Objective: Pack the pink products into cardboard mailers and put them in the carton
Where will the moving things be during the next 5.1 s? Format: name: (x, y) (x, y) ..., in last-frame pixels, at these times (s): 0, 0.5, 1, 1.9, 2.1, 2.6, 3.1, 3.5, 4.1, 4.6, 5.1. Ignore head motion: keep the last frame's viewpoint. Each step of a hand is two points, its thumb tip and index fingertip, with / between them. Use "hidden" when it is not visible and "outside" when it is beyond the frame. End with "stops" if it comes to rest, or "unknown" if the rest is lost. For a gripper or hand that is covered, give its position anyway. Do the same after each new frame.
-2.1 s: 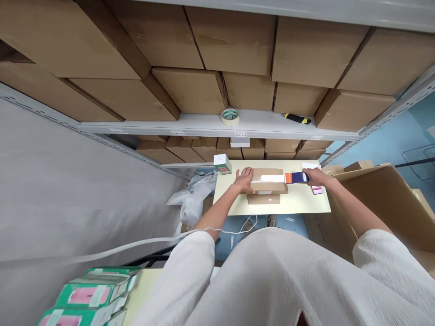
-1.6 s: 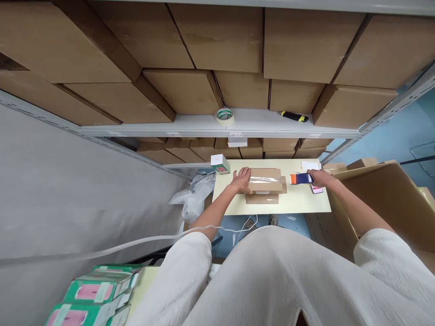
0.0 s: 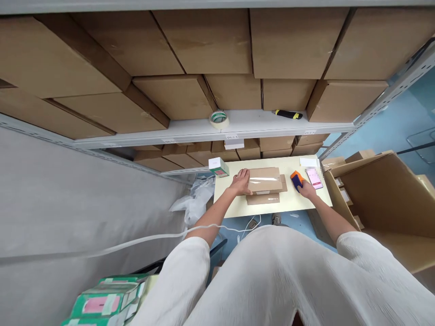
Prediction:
small brown cardboard mailer box: (265, 183) (265, 183) (264, 182) (261, 171) (263, 176) (263, 175) (263, 175) (263, 177) (264, 178) (263, 172) (262, 170)
left hand: (251, 195)/(252, 169) (252, 195)/(252, 170) (256, 177)/(248, 167) (246, 183)/(244, 180) (247, 189)/(245, 183) (249, 179)/(242, 167) (240, 174)/(235, 173) (247, 176)/(250, 169) (251, 195)/(251, 171) (249, 188)/(249, 164) (248, 185)/(247, 170)
right hand: (299, 186)/(301, 185) (295, 187)/(297, 183) (265, 176)/(274, 165) (275, 179)/(278, 179) (276, 184)/(278, 185) (273, 175)/(277, 172) (283, 170)/(285, 171) (274, 171)/(270, 169) (276, 191)/(269, 170) (275, 183)/(268, 162) (272, 181)/(269, 173)

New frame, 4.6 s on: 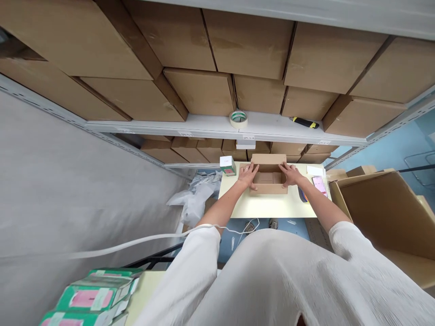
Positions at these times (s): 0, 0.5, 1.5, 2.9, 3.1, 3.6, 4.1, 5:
bunch of white packing paper: hidden hidden hidden (222, 284) (222, 284) (222, 284) (222, 284) (220, 294)
left hand: (258, 190)/(260, 167) (259, 187)/(258, 172) (255, 274)/(247, 259) outside outside outside/(230, 322) (226, 309)/(223, 299) (223, 318)/(221, 307)
right hand: (283, 188)/(278, 166) (283, 186)/(280, 178) (273, 245)/(265, 244) outside outside (234, 299)/(233, 293) (229, 288)/(227, 279) (224, 286)/(225, 284)

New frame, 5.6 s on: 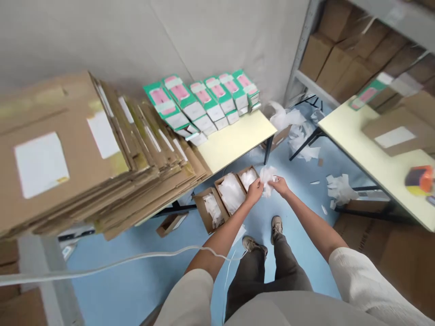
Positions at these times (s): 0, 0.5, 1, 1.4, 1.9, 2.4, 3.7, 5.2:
green and pink product box: (369, 92) (369, 92) (369, 92) (369, 92) (369, 92) (369, 92) (373, 79) (412, 117)
bunch of white packing paper: (268, 179) (334, 164) (398, 128) (413, 118) (381, 126) (372, 133) (372, 133) hidden
left hand: (262, 182)/(266, 181) (345, 162)/(343, 165) (419, 117)/(414, 119) outside (409, 96)/(416, 93) (399, 84)/(408, 85) (372, 82)/(379, 76) (403, 102)/(409, 104)
right hand: (268, 182)/(269, 182) (352, 165)/(347, 166) outside/(429, 127) outside (424, 117)/(423, 113) (428, 103)/(422, 100) (403, 80)/(396, 80) outside/(430, 122)

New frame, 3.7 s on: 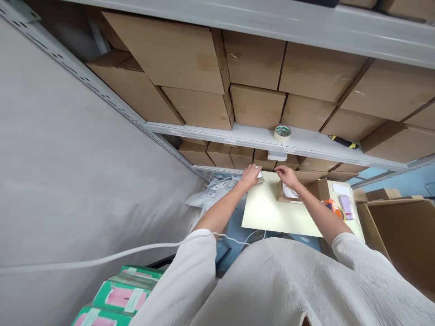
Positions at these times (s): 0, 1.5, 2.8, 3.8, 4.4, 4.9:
orange and blue tape dispenser: (333, 209) (333, 209) (333, 209) (330, 209) (330, 207) (332, 191)
green and pink product box: (259, 176) (303, 190) hidden hidden hidden hidden
left hand: (260, 180)/(261, 170) (290, 184)/(294, 179) (290, 190)/(285, 177) (297, 196)/(295, 187) stops
right hand: (278, 172)/(274, 171) (318, 184)/(314, 181) (319, 182)/(316, 183) (335, 208)/(333, 207) (330, 214)/(330, 214) (340, 198)/(336, 198)

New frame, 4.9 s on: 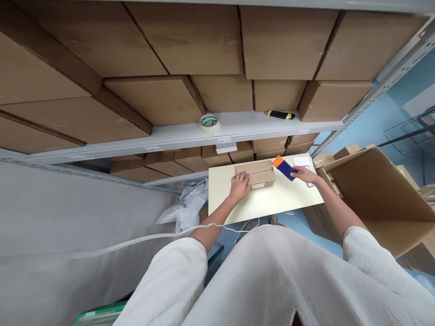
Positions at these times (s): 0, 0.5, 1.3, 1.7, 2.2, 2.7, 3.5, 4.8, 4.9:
orange and blue tape dispenser: (285, 168) (255, 167) (255, 167) (256, 166) (255, 169) (254, 168) (248, 168) (254, 171) (255, 171)
left hand: (251, 184)/(251, 174) (249, 184)/(251, 174) (247, 185)/(250, 175) (244, 168)/(243, 165) (244, 170)/(237, 163) unknown
right hand: (290, 174)/(289, 174) (265, 170)/(262, 168) (268, 173)/(265, 166) (265, 173)/(266, 165) (269, 173)/(265, 168) (265, 173)/(264, 165) (260, 173)/(261, 164) (272, 172)/(265, 167) (272, 172)/(266, 167)

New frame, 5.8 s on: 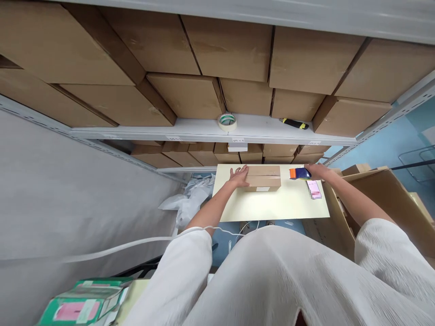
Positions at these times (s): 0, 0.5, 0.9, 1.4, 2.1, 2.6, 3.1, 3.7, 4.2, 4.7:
orange and blue tape dispenser: (300, 173) (291, 175) (287, 175) (298, 171) (270, 129) (264, 126) stops
left hand: (250, 187)/(251, 168) (250, 187)/(250, 167) (250, 187)/(251, 167) (250, 187)/(251, 167) (250, 187)/(251, 167) (250, 188)/(250, 168) (250, 188)/(253, 171) (252, 184)/(256, 181) (289, 182)/(293, 181) (305, 179)/(307, 178)
right hand: (310, 178)/(306, 173) (301, 179)/(295, 172) (293, 179)/(291, 174) (302, 179)/(302, 175) (276, 137)/(277, 133) (270, 131)/(269, 123) (265, 170)/(265, 162) (279, 185)/(282, 178) (312, 181)/(311, 179) (320, 172)/(319, 174)

